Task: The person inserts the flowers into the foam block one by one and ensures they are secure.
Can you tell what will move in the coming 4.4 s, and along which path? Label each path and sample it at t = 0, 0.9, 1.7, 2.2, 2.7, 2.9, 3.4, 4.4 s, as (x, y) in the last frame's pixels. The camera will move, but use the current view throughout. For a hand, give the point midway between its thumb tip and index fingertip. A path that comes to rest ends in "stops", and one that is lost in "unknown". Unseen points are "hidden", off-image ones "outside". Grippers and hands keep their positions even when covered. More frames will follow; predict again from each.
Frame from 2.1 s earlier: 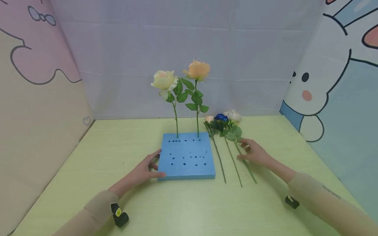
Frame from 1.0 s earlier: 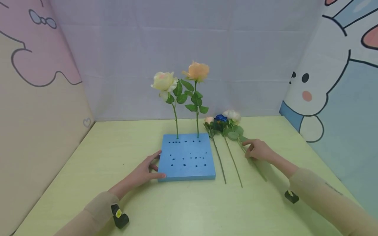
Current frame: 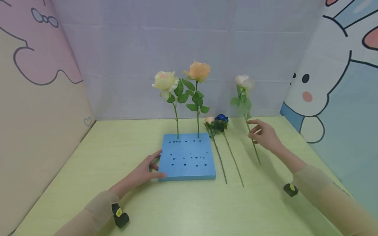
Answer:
large pale pink rose: (246, 115) (245, 91) (232, 78) (203, 78) (180, 95) (176, 97) (166, 103) (158, 107)
right hand: (247, 129) (244, 109) (227, 103) (201, 108) (180, 117) (175, 120) (167, 127) (164, 133)

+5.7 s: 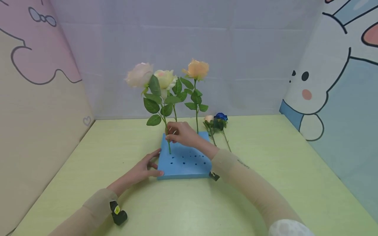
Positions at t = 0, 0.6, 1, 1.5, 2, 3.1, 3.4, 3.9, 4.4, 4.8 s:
right hand: (166, 137) (166, 137) (166, 137) (162, 135) (171, 132) (210, 129) (218, 130) (225, 135) (226, 140) (225, 143)

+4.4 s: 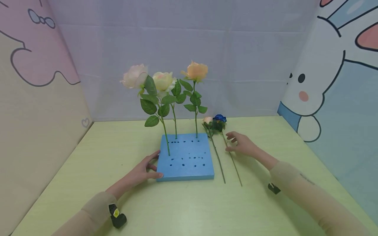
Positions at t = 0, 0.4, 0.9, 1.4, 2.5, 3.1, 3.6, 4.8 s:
blue rose: (226, 141) (226, 141) (226, 141) (227, 138) (230, 117) (222, 106) (210, 98) (193, 108)
right hand: (225, 141) (224, 144) (225, 143) (227, 140) (228, 119) (220, 111) (208, 107) (191, 115)

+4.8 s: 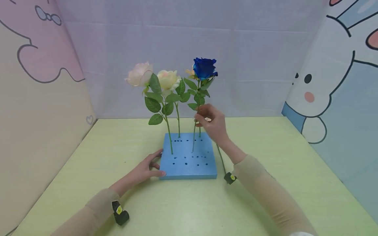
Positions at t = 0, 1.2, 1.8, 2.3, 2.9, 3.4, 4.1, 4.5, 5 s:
blue rose: (198, 107) (192, 110) (192, 112) stops
right hand: (195, 114) (189, 118) (190, 121) stops

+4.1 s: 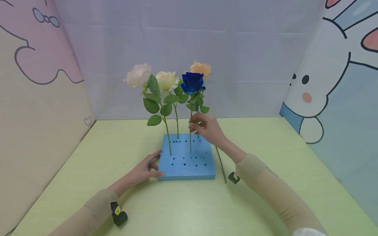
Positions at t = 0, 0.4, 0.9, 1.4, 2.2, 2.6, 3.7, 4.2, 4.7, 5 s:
small peach rosebud: (217, 148) (217, 148) (217, 148) (217, 148) (217, 148) (217, 148) (221, 144) (222, 141) (225, 129) (227, 122)
right hand: (188, 124) (188, 124) (188, 123) (193, 121) (213, 132) (216, 140) (221, 148) (223, 146) (225, 136) (225, 130)

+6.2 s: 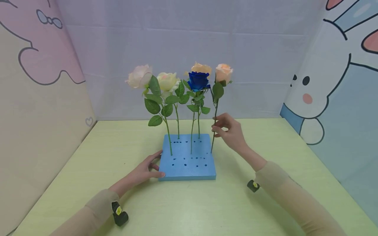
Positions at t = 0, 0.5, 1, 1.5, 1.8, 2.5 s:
small peach rosebud: (216, 110) (213, 111) (212, 112) (211, 114) (210, 117) (209, 118)
right hand: (213, 124) (209, 125) (207, 126) (206, 129) (206, 131) (205, 132)

